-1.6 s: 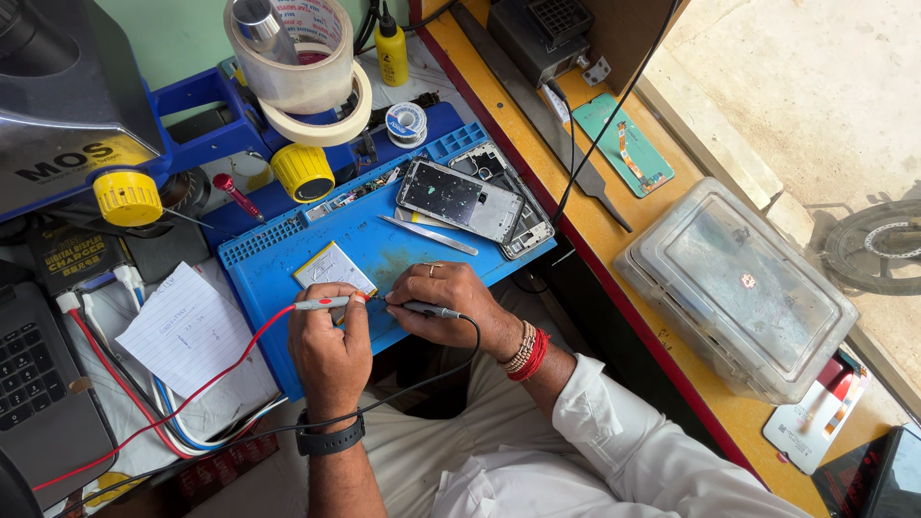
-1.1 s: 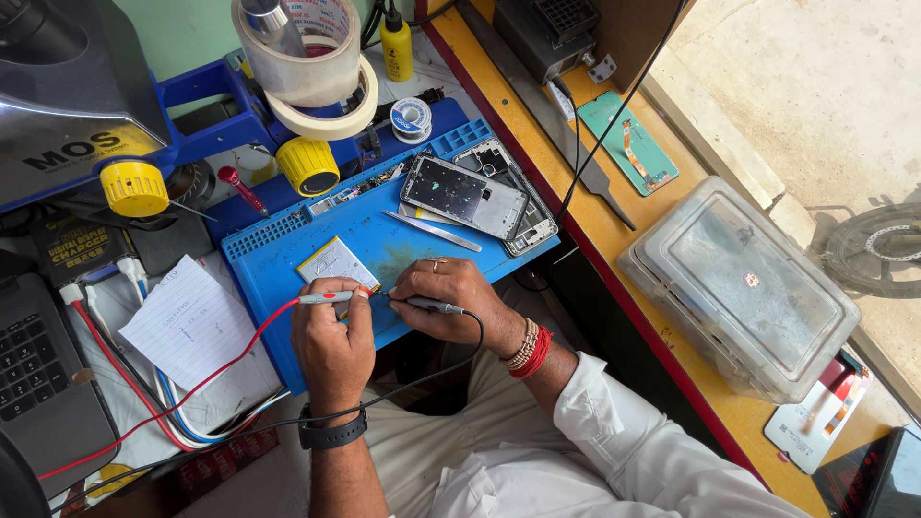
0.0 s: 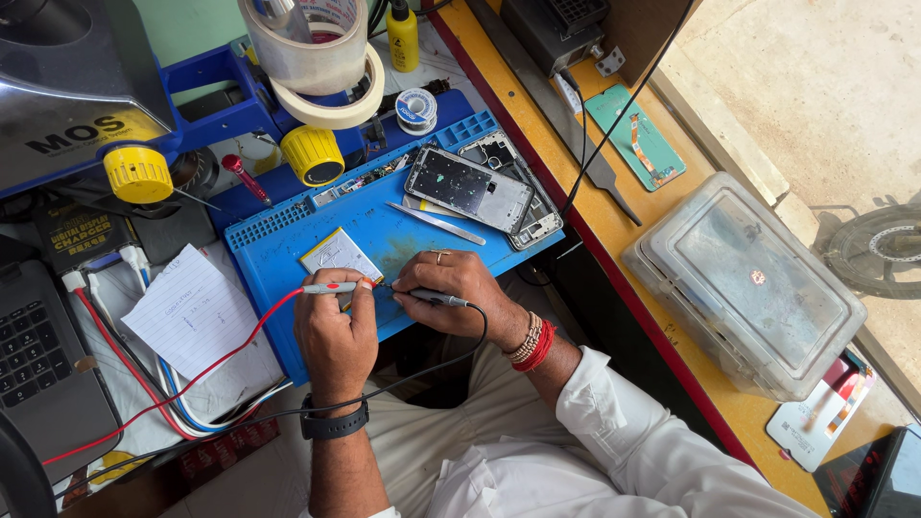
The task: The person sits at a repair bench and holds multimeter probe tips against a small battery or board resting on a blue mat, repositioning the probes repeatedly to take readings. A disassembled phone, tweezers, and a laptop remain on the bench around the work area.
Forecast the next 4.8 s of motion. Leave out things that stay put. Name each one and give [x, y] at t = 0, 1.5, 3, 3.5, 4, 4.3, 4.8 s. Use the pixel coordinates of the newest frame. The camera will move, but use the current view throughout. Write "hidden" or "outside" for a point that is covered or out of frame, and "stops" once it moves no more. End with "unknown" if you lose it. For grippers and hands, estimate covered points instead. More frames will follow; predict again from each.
grey multimeter probe with red lead: [337, 288] [339, 287] [350, 277] stops

